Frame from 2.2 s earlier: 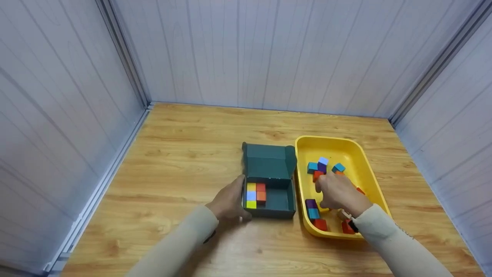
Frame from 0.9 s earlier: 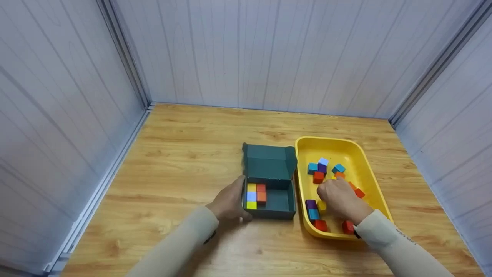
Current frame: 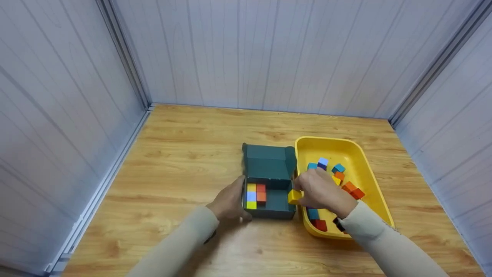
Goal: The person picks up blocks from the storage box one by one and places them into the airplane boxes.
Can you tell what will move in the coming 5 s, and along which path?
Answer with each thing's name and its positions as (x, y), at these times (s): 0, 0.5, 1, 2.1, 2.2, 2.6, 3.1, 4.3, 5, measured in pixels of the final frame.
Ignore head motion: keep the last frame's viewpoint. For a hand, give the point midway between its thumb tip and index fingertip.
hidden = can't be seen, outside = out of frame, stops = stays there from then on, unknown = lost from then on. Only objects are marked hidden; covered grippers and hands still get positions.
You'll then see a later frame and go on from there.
yellow wooden cube: (294, 197) (275, 200) (264, 202) stops
yellow wooden cube: hidden (336, 193) (336, 193) (336, 193) (336, 193) (336, 193) (336, 193) (336, 193) (312, 183)
right hand: (294, 198) (278, 199) (265, 199) (271, 191) (277, 187) (298, 178) (323, 181) (334, 189) (313, 187)

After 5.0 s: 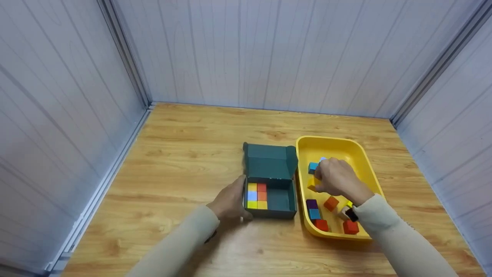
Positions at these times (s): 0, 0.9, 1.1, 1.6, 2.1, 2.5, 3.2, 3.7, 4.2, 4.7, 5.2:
yellow wooden cube: (314, 183) (275, 187) (272, 187) stops
dark purple wooden cube: (311, 204) (311, 204) (311, 204) (311, 204) (311, 204) (311, 204) (311, 204) (310, 205) (310, 200) (309, 189) (285, 192)
right hand: (315, 187) (279, 184) (275, 183) (266, 186) (268, 183) (281, 182) (311, 192) (310, 199) (312, 196) (309, 191) (284, 193)

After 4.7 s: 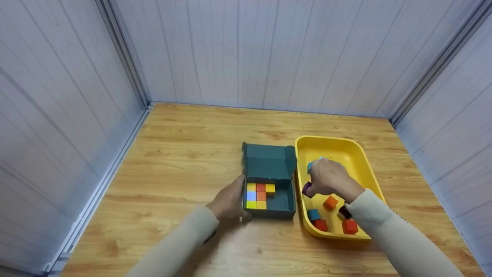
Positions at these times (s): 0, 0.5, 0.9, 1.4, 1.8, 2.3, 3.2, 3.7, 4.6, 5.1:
dark purple wooden cube: (307, 189) (283, 192) (270, 197) stops
teal blue wooden cube: (314, 215) (314, 215) (314, 215) (314, 215) (314, 215) (314, 215) (314, 215) (312, 215) (309, 196) (286, 198)
right hand: (308, 191) (283, 193) (272, 193) (263, 191) (266, 190) (292, 185) (312, 207) (313, 210) (311, 199) (287, 199)

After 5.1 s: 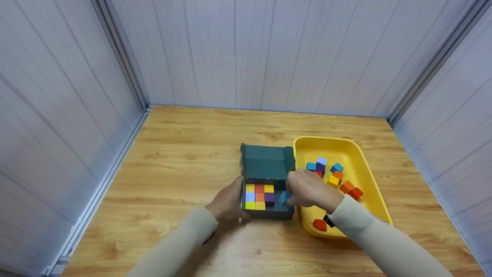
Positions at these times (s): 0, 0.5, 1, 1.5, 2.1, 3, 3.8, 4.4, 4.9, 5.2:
teal blue wooden cube: (284, 199) (274, 202) (271, 203) stops
red wooden cube: (320, 225) (320, 225) (320, 225) (320, 225) (320, 225) (320, 225) (318, 223) (316, 201) (291, 191) (281, 190)
right hand: (286, 200) (275, 200) (265, 198) (266, 197) (285, 192) (317, 214) (322, 220) (319, 202) (293, 192) (284, 189)

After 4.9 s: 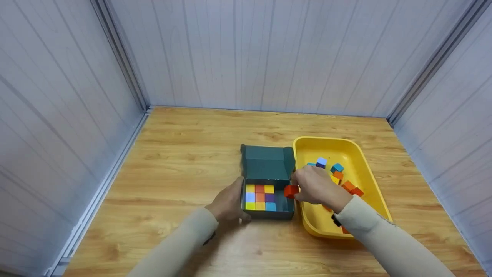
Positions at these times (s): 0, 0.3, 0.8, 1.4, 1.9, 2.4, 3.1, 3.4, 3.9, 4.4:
red wooden cube: (291, 191) (281, 190) stops
orange wooden cube: (327, 208) (327, 208) (327, 208) (327, 208) (327, 208) (327, 208) (327, 208) (327, 203) (328, 202) (325, 198)
right hand: (293, 193) (285, 190) (277, 184) (274, 186) (284, 184) (302, 179) (324, 196) (328, 201) (331, 200) (328, 196)

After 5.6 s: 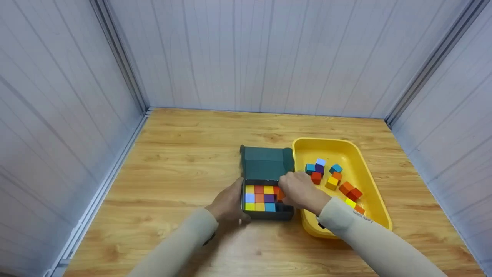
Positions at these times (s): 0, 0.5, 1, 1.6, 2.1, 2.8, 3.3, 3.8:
right hand: (282, 195) (276, 194) (276, 194) (289, 185) (306, 179) (328, 179) (330, 180) (335, 181)

